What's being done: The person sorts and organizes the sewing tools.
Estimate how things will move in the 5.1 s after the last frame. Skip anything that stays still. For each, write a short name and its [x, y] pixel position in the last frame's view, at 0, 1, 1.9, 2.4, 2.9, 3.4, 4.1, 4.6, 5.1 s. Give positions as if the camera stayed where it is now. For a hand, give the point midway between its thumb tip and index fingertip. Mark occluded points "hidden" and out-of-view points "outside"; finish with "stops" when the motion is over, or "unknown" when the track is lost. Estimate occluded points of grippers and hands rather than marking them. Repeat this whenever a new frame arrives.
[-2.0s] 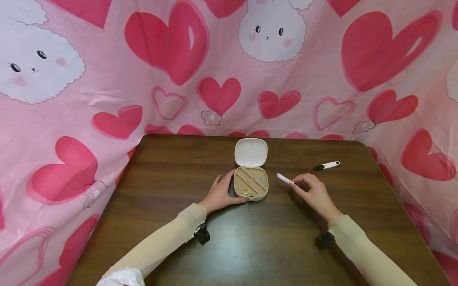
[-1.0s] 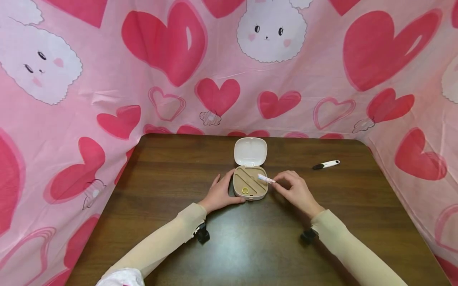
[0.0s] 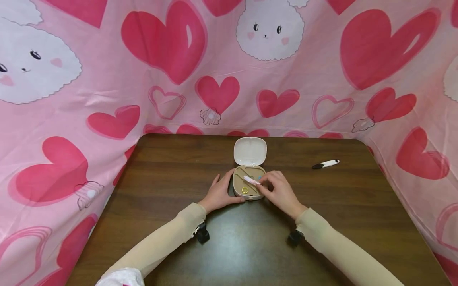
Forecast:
right hand: [259, 186] [252, 191] [254, 194] [252, 192] [255, 190] [264, 187] [286, 181] [305, 175] [317, 170]

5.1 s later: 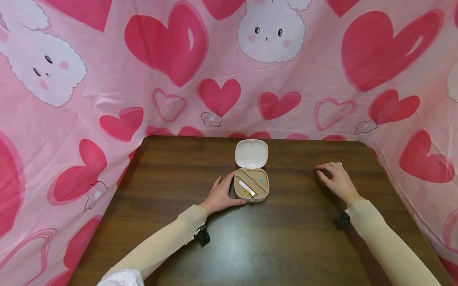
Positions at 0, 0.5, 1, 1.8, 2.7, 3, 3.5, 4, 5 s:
white thread snips with black cap: [329, 166] [329, 166] [328, 166] [327, 169] [326, 167] [326, 167] [324, 165] [319, 163] [306, 165]
right hand: [319, 172] [330, 168] [334, 167] [336, 171] [337, 174] [336, 174] [332, 173] [328, 170] [317, 172]

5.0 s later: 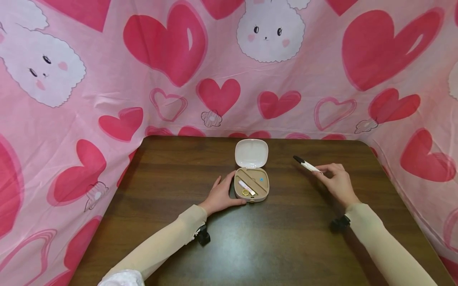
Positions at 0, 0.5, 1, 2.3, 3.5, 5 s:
white thread snips with black cap: [306, 164] [299, 168] [290, 170] [264, 177] [254, 180] [253, 182]
right hand: [317, 172] [310, 175] [301, 177] [273, 185] [261, 189] [260, 191]

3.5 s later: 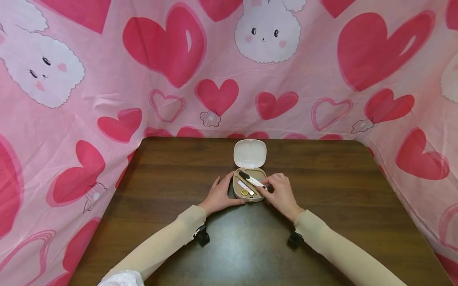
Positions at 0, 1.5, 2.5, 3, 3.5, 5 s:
right hand: [260, 188] [258, 190] [266, 183] [278, 163] [272, 149] [258, 143]

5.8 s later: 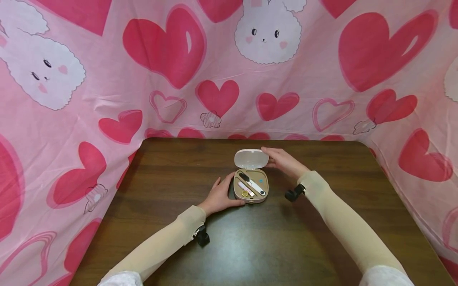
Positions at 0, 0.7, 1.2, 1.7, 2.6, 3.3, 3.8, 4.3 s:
right hand: [260, 151] [258, 163] [257, 173] [256, 185] [256, 191] [255, 189] [255, 183] unknown

